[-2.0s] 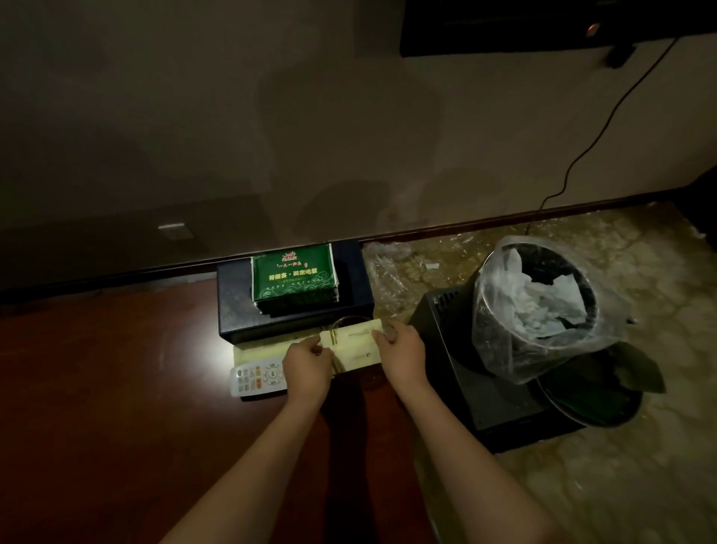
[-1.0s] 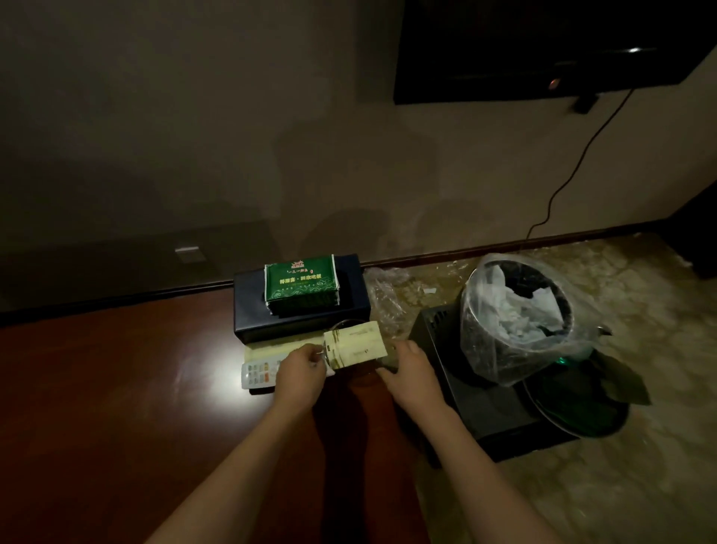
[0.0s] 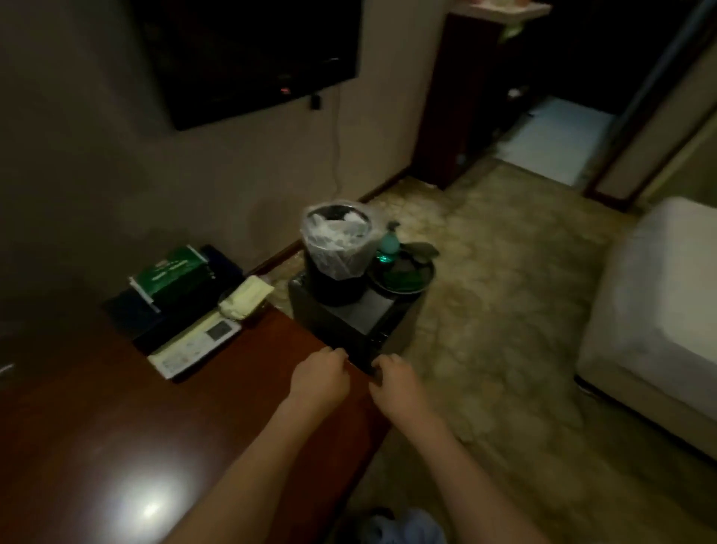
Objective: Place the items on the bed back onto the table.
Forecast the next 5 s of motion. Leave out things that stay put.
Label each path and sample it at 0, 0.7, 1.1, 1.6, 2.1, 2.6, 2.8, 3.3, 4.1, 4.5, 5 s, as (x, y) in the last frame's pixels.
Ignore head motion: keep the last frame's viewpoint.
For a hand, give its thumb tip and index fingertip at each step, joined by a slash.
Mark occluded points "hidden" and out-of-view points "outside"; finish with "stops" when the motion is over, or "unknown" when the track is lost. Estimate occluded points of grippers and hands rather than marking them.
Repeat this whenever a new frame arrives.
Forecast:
water bottle with teal cap: hidden hidden hidden hidden hidden hidden hidden hidden hidden outside (677, 532)
stack of small green sachets: hidden hidden hidden hidden hidden hidden hidden hidden hidden outside (589, 490)
left hand: (344, 361)/(348, 350) outside unknown
right hand: (370, 378)/(372, 359) outside unknown

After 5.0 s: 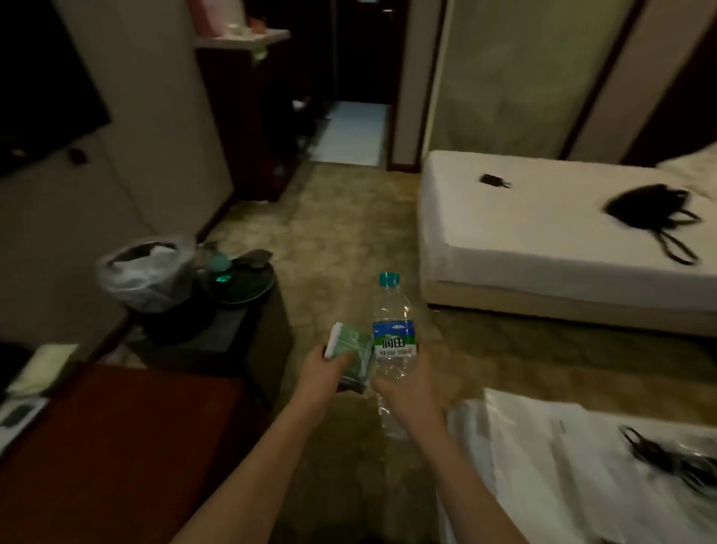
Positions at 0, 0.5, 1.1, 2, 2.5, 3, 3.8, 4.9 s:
water bottle with teal cap: (394, 348) (225, 328) (14, 426) outside outside outside stops
stack of small green sachets: (350, 354) (171, 372) outside outside outside outside outside outside
left hand: (352, 354)/(348, 348) (168, 370)/(161, 369) outside outside outside outside outside outside
right hand: (371, 385)/(386, 358) (217, 365)/(225, 322) (12, 475)/(12, 421) outside outside outside outside outside

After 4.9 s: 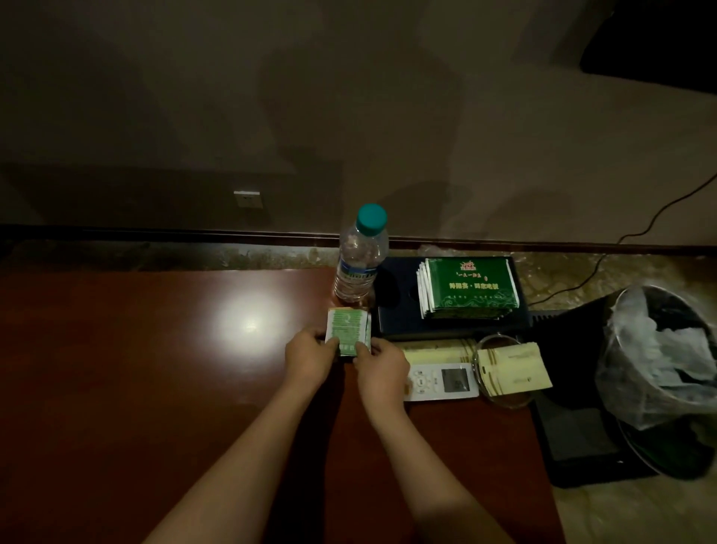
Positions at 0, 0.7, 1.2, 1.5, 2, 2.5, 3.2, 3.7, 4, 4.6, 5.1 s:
left hand: (332, 337)/(329, 333) (337, 344)/(340, 339) (332, 344)/(339, 321) (318, 361)/(313, 339) outside unknown
right hand: (362, 343)/(360, 346) (363, 344)/(365, 336) (368, 352)/(367, 345) (360, 362)/(359, 347) outside/(101, 532) unknown

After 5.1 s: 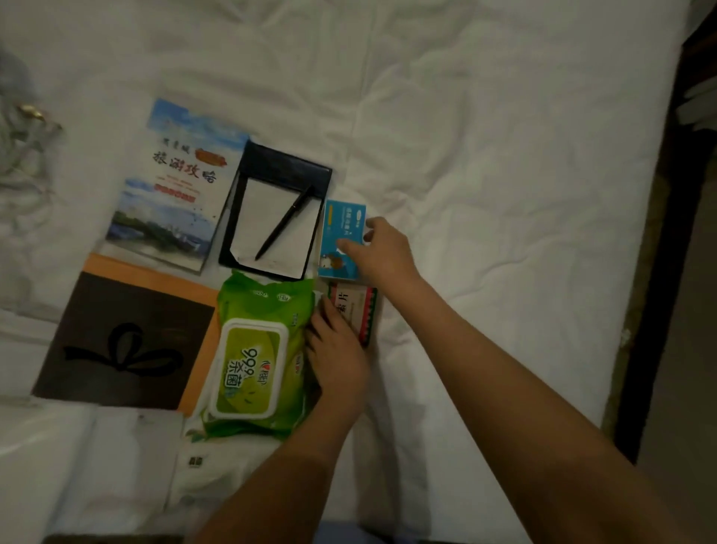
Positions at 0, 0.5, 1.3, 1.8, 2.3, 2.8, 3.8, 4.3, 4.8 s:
white, red and green medicine box: (351, 317) (357, 315) outside hidden hidden outside outside outside outside
small blue box: (342, 240) (402, 218) outside hidden hidden outside outside outside outside
left hand: (374, 358)/(322, 312) (380, 345)/(321, 282) unknown
right hand: (340, 243)/(361, 228) (370, 230)/(404, 220) outside/(159, 500) unknown

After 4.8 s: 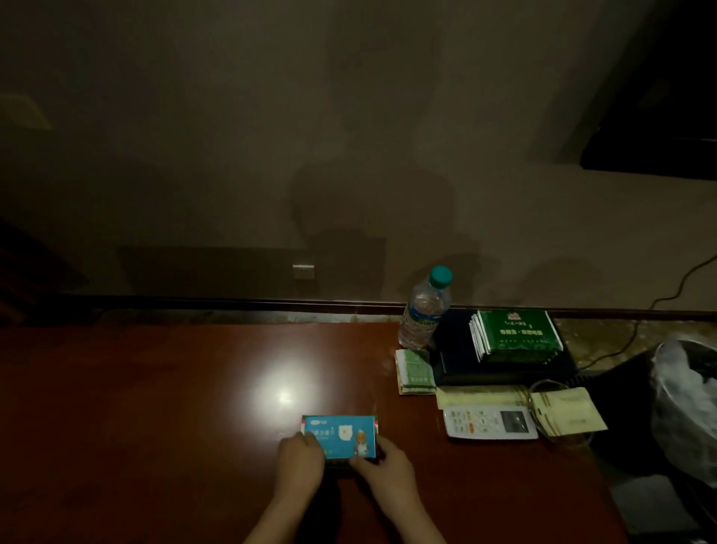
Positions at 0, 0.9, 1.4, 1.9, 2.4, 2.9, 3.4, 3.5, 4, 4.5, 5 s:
white, red and green medicine box: (305, 427) (332, 340) (334, 334) (357, 353) stops
small blue box: (341, 437) (362, 336) stops
left hand: (306, 437)/(314, 448) (333, 342)/(338, 350) (330, 334)/(339, 343) (341, 379)/(338, 368) (360, 462)/(359, 447) outside unknown
right hand: (351, 463)/(358, 437) (381, 342)/(382, 338) (383, 339)/(384, 330) (393, 376)/(391, 364) (401, 464)/(402, 431) outside unknown

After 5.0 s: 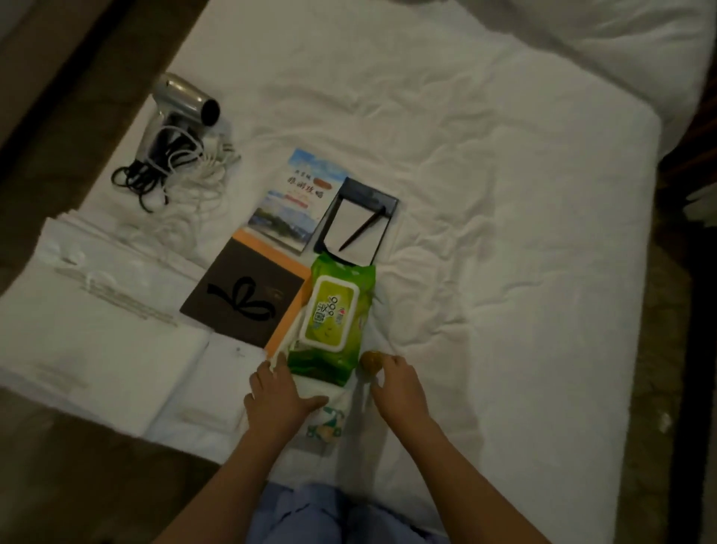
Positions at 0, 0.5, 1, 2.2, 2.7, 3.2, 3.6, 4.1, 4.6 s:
white tissue pack: (310, 412) (311, 415) (309, 446) hidden hidden hidden outside outside outside
small jar with gold lid: (370, 363) (366, 366) (369, 388) hidden hidden hidden outside outside hidden
left hand: (326, 393)/(278, 352) (298, 421)/(281, 370) (289, 450)/(270, 434) unknown
right hand: (376, 379)/(375, 359) (364, 371)/(367, 368) (365, 400)/(361, 375) unknown

